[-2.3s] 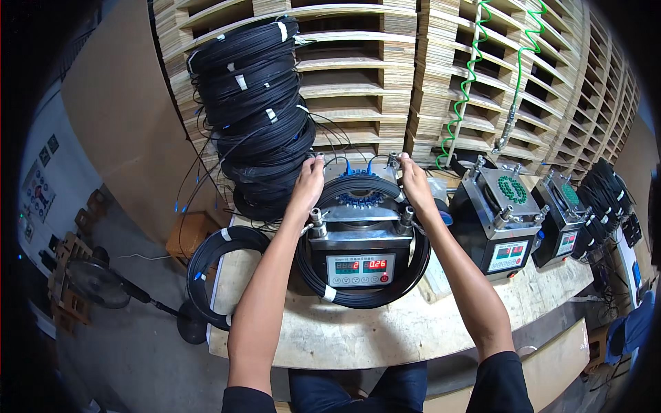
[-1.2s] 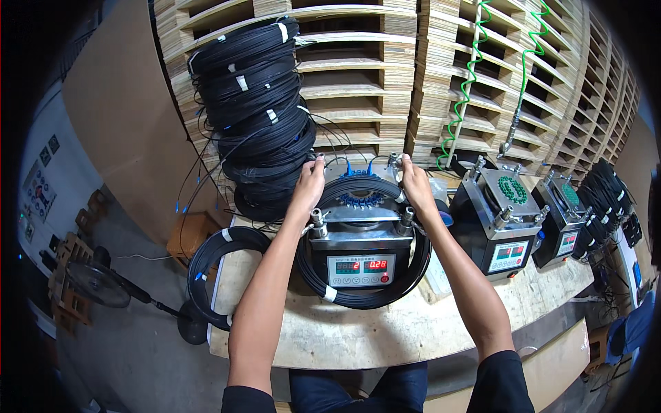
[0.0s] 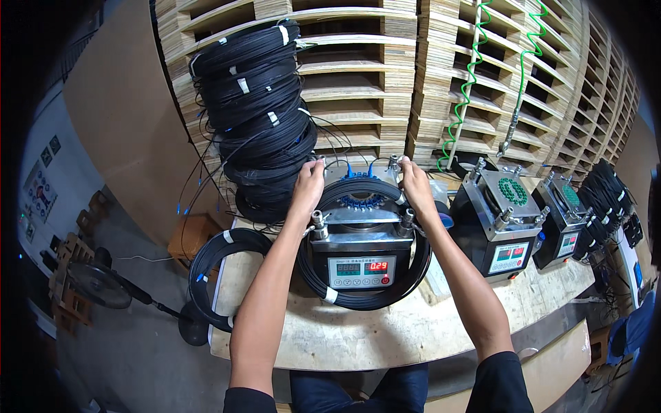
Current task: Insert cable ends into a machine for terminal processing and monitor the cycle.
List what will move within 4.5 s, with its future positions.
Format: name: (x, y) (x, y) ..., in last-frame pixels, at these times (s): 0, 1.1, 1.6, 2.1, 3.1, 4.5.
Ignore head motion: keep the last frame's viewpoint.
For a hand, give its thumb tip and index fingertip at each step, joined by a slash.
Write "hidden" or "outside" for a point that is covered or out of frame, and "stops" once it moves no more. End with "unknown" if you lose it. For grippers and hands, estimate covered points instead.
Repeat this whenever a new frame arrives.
right hand: (404, 158)/(399, 168) (402, 159)/(398, 169) (403, 159)/(401, 168) (403, 159)/(398, 167) (397, 148)/(398, 164) (386, 158)/(380, 162)

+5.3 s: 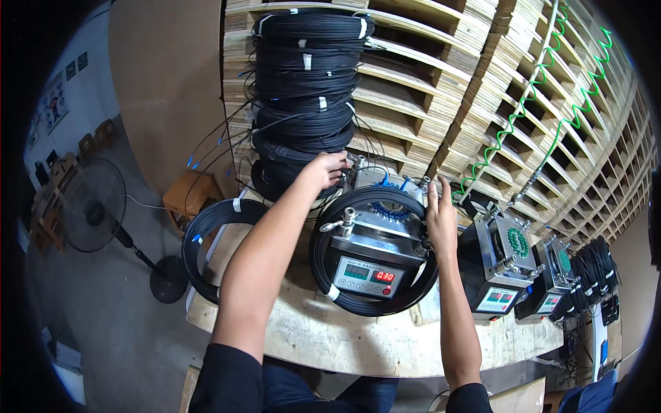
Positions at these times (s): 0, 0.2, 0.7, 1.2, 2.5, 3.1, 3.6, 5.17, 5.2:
left hand: (345, 152)/(347, 159) (348, 150)/(350, 158) (347, 151)/(350, 151) (349, 150)/(358, 165) (367, 232)/(359, 229) (364, 219)/(350, 187) (362, 221)/(345, 189) (369, 235)/(348, 196) (368, 235)/(347, 196)
right hand: (431, 187)/(439, 180) (431, 186)/(437, 181) (431, 186)/(437, 179) (429, 186)/(435, 180) (429, 184)/(436, 177) (441, 238)/(440, 248) (430, 252)/(439, 247) (392, 189)/(397, 184) (391, 193)/(395, 188)

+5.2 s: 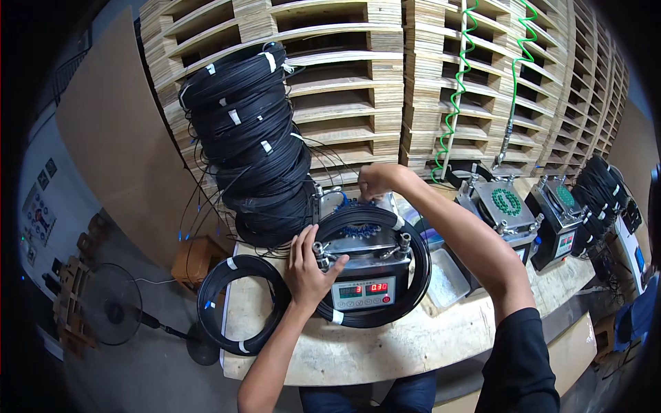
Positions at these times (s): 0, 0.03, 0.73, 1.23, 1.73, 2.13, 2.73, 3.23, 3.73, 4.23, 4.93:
left hand: (347, 256)/(315, 227) (347, 256)/(314, 227) (346, 256)/(315, 228) (340, 207)/(330, 191) (342, 204)/(339, 197) (344, 193)/(337, 190) (317, 183)/(325, 193) (325, 194)/(323, 207) (327, 192)/(324, 209) (324, 191)/(322, 210) (313, 203)/(316, 195)
right hand: (361, 200)/(364, 192) (361, 203)/(365, 196) (366, 203)/(363, 193) (368, 199)/(372, 193) (367, 198)/(369, 191) (363, 197)/(366, 189) (376, 183)/(380, 184) (378, 181)/(379, 182) (403, 184)/(401, 200) (401, 191)/(400, 203) (406, 179)/(406, 171)

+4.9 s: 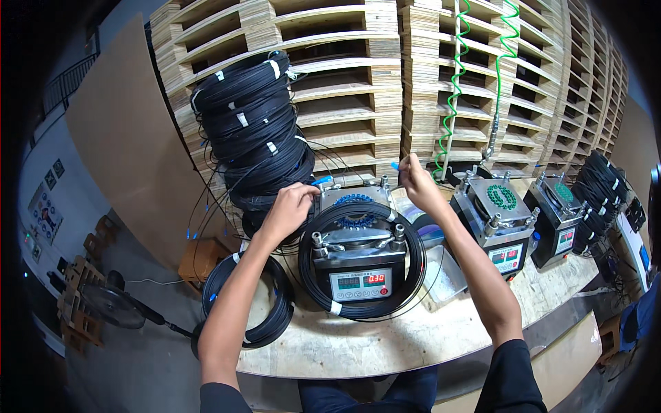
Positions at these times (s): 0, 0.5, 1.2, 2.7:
black cable coil with blue connectors: (362, 260) (361, 262) (355, 250) (364, 365)
left hand: (312, 199)/(315, 191) (337, 227)/(321, 184) (319, 203)/(324, 174) (342, 335)/(334, 321)
right hand: (401, 176)/(400, 168) (381, 224)/(377, 192) (381, 194)/(374, 167) (382, 330)/(393, 323)

